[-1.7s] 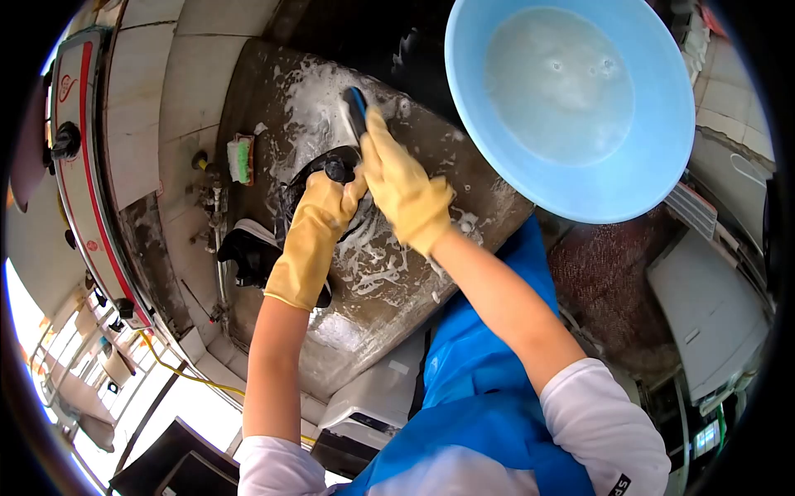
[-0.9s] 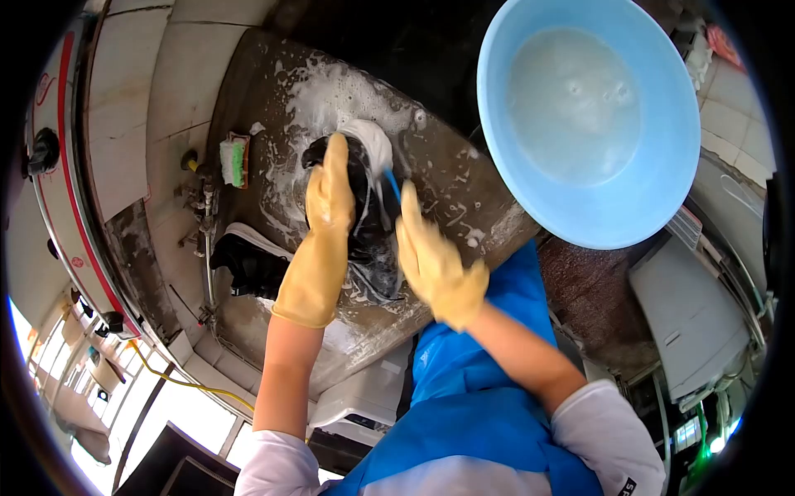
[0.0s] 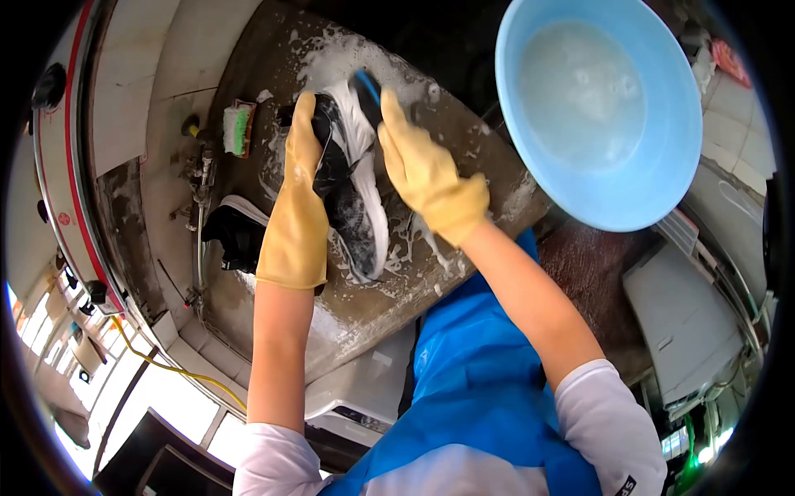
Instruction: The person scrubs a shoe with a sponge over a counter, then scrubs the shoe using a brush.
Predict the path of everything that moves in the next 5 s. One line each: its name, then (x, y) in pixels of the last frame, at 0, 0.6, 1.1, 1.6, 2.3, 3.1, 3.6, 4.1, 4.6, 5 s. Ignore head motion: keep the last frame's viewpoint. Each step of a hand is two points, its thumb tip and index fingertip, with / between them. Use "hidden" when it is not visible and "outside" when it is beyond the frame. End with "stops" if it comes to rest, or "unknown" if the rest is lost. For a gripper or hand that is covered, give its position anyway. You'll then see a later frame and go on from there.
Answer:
soapy black sneaker with white sole: (350, 181) (338, 182) (336, 181) (341, 177) (341, 198) (330, 201) (326, 201) (328, 200) (328, 199) (334, 195)
blue and black scrub brush: (368, 98) (376, 180) (426, 155) (431, 174) (430, 234) (406, 232) (388, 225) (401, 274) (342, 176) (384, 194)
left hand: (306, 93)/(334, 98) (303, 103)/(334, 98) (321, 109)/(300, 93) (294, 95)/(297, 110) (342, 162)/(301, 166) (318, 184)/(299, 170) (315, 187)/(296, 172) (321, 186)/(309, 177) (329, 173)/(313, 175) (330, 168)/(314, 162)
right hand: (379, 156)/(381, 116) (393, 208)/(385, 182) (446, 186)/(441, 157) (448, 210)/(447, 184) (454, 277)/(443, 247) (428, 270)/(421, 252) (419, 273)/(409, 252) (410, 292)/(409, 264) (370, 213)/(353, 182) (413, 259)/(404, 227)

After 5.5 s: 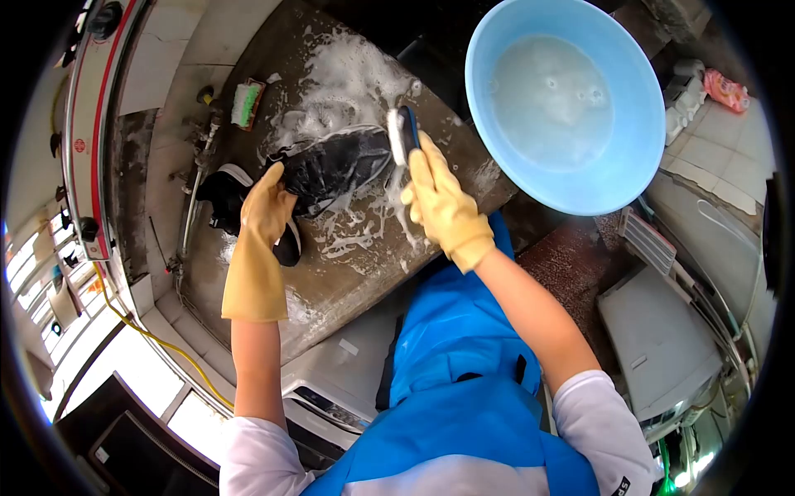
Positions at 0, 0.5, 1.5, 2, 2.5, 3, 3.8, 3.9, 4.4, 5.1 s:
soapy black sneaker with white sole: (325, 171) (325, 175) (336, 193) (339, 193) (339, 191) (343, 191) (340, 188) (339, 188) (338, 189) (320, 157)
blue and black scrub brush: (404, 135) (367, 96) (348, 191) (334, 116) (340, 121) (373, 178) (354, 108) (368, 138) (378, 191) (396, 146)
left hand: (276, 159)/(290, 162) (310, 186)/(299, 216) (305, 191)/(336, 186) (306, 190)/(339, 188) (323, 182)/(340, 198) (323, 183)/(340, 204) (324, 186)/(337, 195) (323, 184)/(340, 197) (323, 184)/(340, 196) (316, 144)/(318, 140)
right hand: (412, 182)/(413, 143) (376, 113)/(382, 96) (372, 215)/(362, 180) (349, 157)/(357, 131) (345, 135)/(352, 107) (384, 202)/(391, 180) (377, 148)/(377, 129) (373, 180)/(375, 144) (378, 227)/(376, 205) (411, 182)/(415, 156)

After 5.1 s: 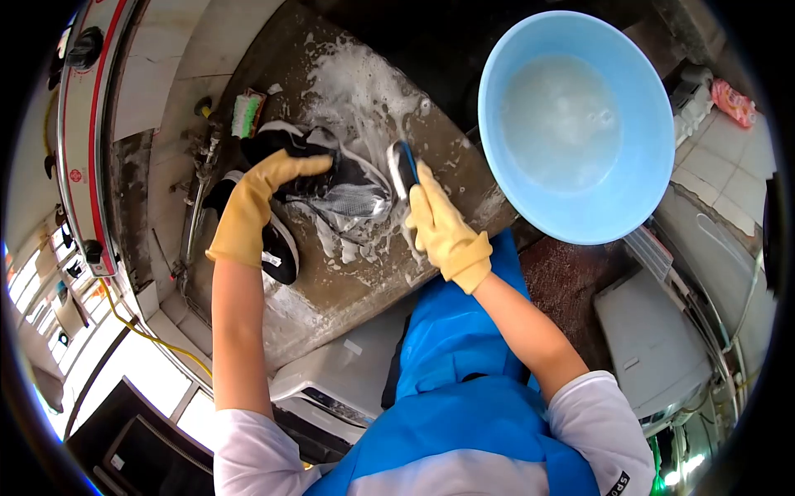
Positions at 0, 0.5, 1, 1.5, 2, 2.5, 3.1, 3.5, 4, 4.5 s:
blue and black scrub brush: (404, 170) (397, 202) (342, 157) (388, 215) (326, 188) (385, 230) (356, 208) (380, 224) (336, 149) (391, 229)
left hand: (322, 165)/(323, 157) (327, 153)/(314, 151) (317, 174)/(309, 164) (306, 166)/(327, 153) (304, 163)/(333, 148) (311, 154)/(335, 143) (305, 164)/(327, 156) (309, 163)/(330, 155) (308, 159)/(323, 151) (300, 149)/(320, 127)
right hand: (418, 209)/(422, 179) (417, 238)/(411, 211) (371, 198)/(369, 160) (398, 225)/(394, 197) (370, 225)/(366, 193) (409, 254)/(396, 226) (382, 242)/(371, 208) (386, 238)/(388, 204) (366, 205)/(360, 169) (400, 248)/(386, 224)

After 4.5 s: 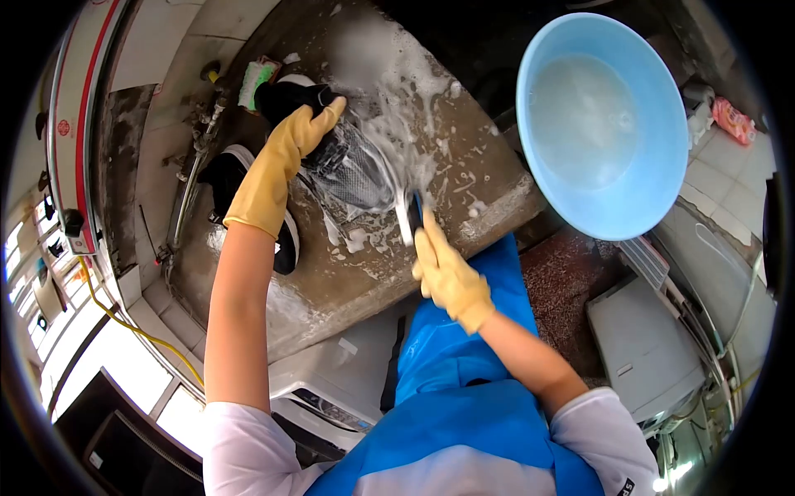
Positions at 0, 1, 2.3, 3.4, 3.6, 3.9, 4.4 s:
soapy black sneaker with white sole: (333, 149) (349, 179) (348, 168) (344, 168) (347, 170) (346, 172) (327, 160)
blue and black scrub brush: (411, 215) (338, 114) (379, 228) (362, 130) (392, 181) (408, 142) (367, 198)
left hand: (312, 125)/(337, 103) (303, 174)/(344, 159) (296, 178)/(329, 162) (297, 177)/(327, 161) (303, 171)/(337, 158) (369, 217)/(335, 217) (324, 174)/(336, 193)
right hand: (422, 236)/(405, 210) (370, 163)/(364, 127) (386, 240)/(400, 200) (379, 165)/(384, 136) (409, 206)/(414, 168) (426, 194)/(421, 158) (394, 237)/(396, 197)

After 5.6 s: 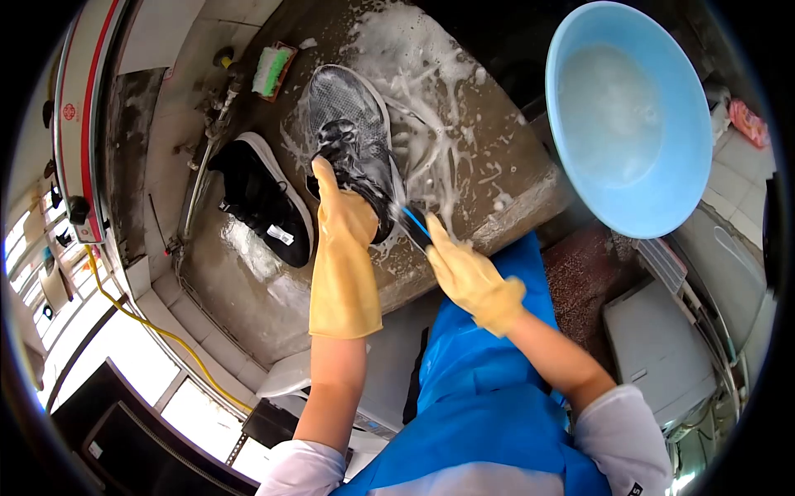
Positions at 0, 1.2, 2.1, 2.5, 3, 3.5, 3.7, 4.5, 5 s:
soapy black sneaker with white sole: (353, 149) (333, 158) (335, 160) (352, 150) (335, 154) (341, 158) (334, 159) (346, 156) (342, 154)
blue and black scrub brush: (414, 227) (363, 209) (383, 193) (461, 171) (383, 244) (385, 229) (270, 90) (322, 88) (388, 203)
left hand: (314, 157)/(367, 158) (315, 170)/(336, 170) (318, 162)/(332, 166) (308, 156)/(338, 156) (310, 169)/(317, 181) (307, 176)/(314, 179) (308, 174)/(317, 180) (316, 180)/(327, 186) (312, 175)/(326, 183)
right hand: (431, 248)/(430, 211) (395, 233)/(397, 184) (397, 227)/(404, 183) (466, 208)/(476, 168) (393, 256)/(394, 215) (388, 238)/(390, 197) (303, 108)/(310, 90) (338, 131)/(333, 100) (397, 241)/(397, 206)

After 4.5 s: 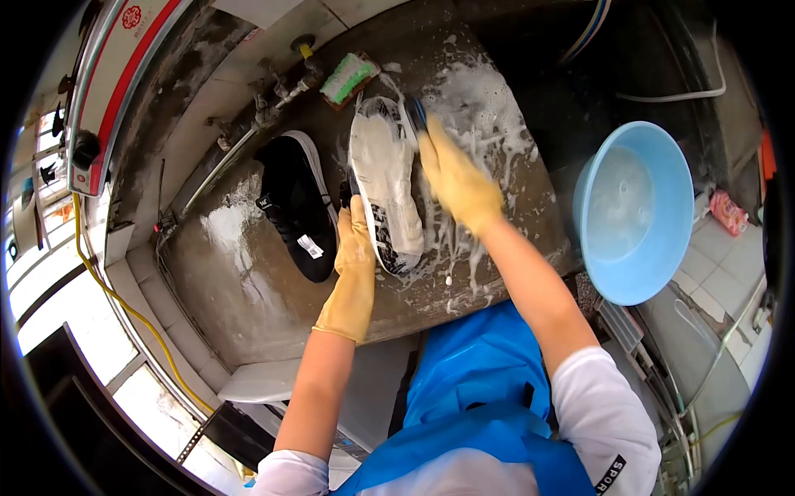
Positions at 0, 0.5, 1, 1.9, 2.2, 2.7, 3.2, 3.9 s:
soapy black sneaker with white sole: (384, 184) (384, 182) (382, 180) (384, 182) (384, 184) (387, 179) (421, 231) (416, 210)
blue and black scrub brush: (414, 123) (429, 242) (371, 237) (381, 105) (396, 173) (448, 274) (570, 244) (589, 262)
left hand: (353, 200)/(353, 206) (354, 194)/(355, 204) (349, 196)/(366, 204) (349, 195)/(362, 204) (351, 194)/(366, 205) (357, 193)/(359, 199) (433, 304)/(428, 276) (369, 256)/(352, 245)
right hand: (419, 169)/(419, 138) (429, 277)/(438, 246) (396, 277)/(405, 243) (401, 146)/(405, 121) (420, 202)/(419, 176) (460, 295)/(463, 265) (592, 278)/(576, 240) (610, 289)/(593, 252)

